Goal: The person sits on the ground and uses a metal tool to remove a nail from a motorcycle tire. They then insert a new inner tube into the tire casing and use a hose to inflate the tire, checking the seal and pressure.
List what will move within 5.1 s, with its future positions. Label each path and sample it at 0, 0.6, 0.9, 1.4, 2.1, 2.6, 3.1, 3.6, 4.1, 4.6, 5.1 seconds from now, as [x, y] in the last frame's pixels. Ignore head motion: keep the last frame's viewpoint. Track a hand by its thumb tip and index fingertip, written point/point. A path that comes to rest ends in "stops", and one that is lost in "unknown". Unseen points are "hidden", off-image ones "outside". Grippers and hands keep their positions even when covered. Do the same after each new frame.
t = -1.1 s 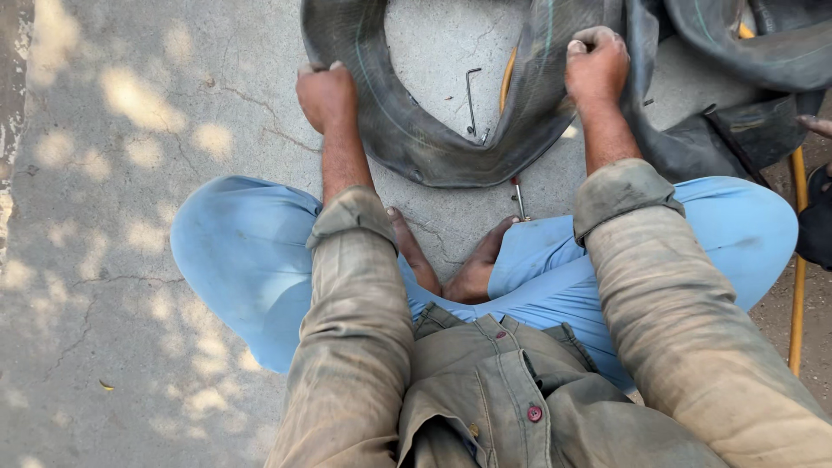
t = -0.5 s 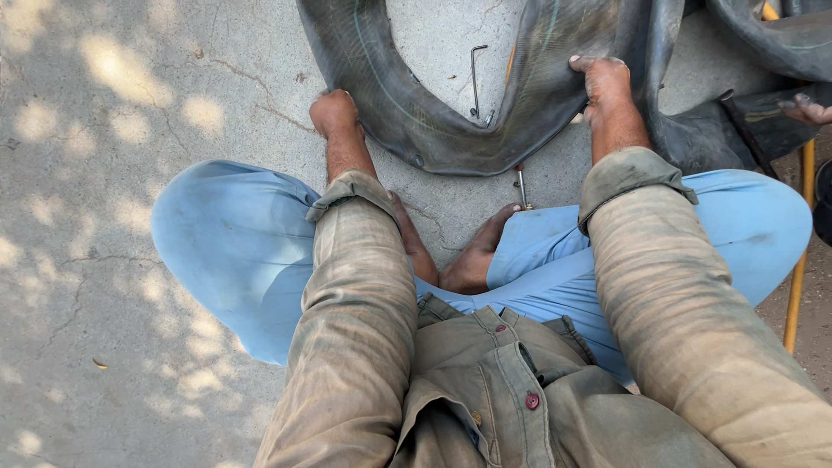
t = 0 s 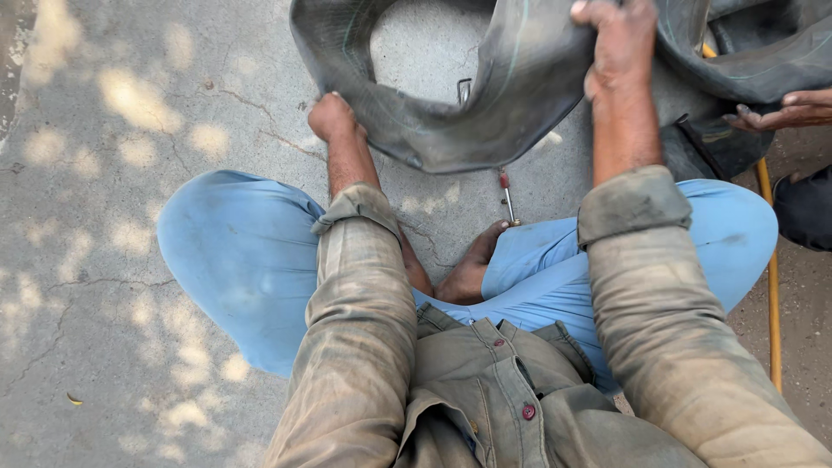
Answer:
black rubber inner tube: [455, 134] [506, 85] [454, 155] [496, 168] [510, 160] [481, 133] [457, 138] [458, 132] [457, 63] [443, 50] [442, 63]
yellow air hose with metal nozzle: [504, 182] [504, 182] [504, 182] [504, 182] [504, 182] [504, 182] [504, 182] [538, 137] [529, 93] [529, 99] [514, 92]
L-shaped metal tool: [462, 90] [462, 90] [462, 90] [462, 90] [462, 90] [462, 90] [462, 90] [462, 90] [462, 90] [498, 95] [511, 103]
left hand: [331, 93]/[320, 95] [274, 85]/[298, 88] [311, 85]/[318, 96] [472, 140]/[460, 115] [498, 171]/[488, 145] [443, 132]/[426, 117] [410, 140]/[388, 111] [414, 118]/[401, 102] [421, 52]/[414, 29] [423, 78]/[406, 35] [414, 75]/[398, 43]
right hand: [581, 23]/outside [366, 106]/[347, 78] [442, 100]/[437, 78] unknown

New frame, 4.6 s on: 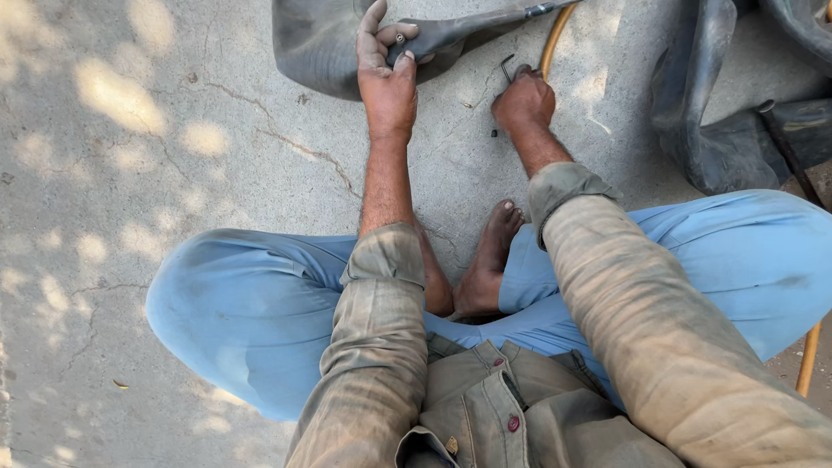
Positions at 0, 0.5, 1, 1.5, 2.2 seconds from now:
black rubber inner tube: [422, 45] [423, 60] [450, 121] [455, 141] [460, 143]
yellow air hose with metal nozzle: [549, 55] [530, 49] [563, 17] [552, 45] outside
L-shaped metal tool: [506, 70] [522, 86] [577, 42] [529, 89] outside
left hand: [407, 58]/[379, 4] [395, 55]/[371, 13] [405, 70]/[411, 58] [422, 111]/[418, 105] [429, 137]/[435, 118]
right hand: [510, 98]/[524, 79] [515, 96]/[537, 89] [549, 58]/[553, 62] [539, 72]/[533, 68] [500, 22]/[506, 5]

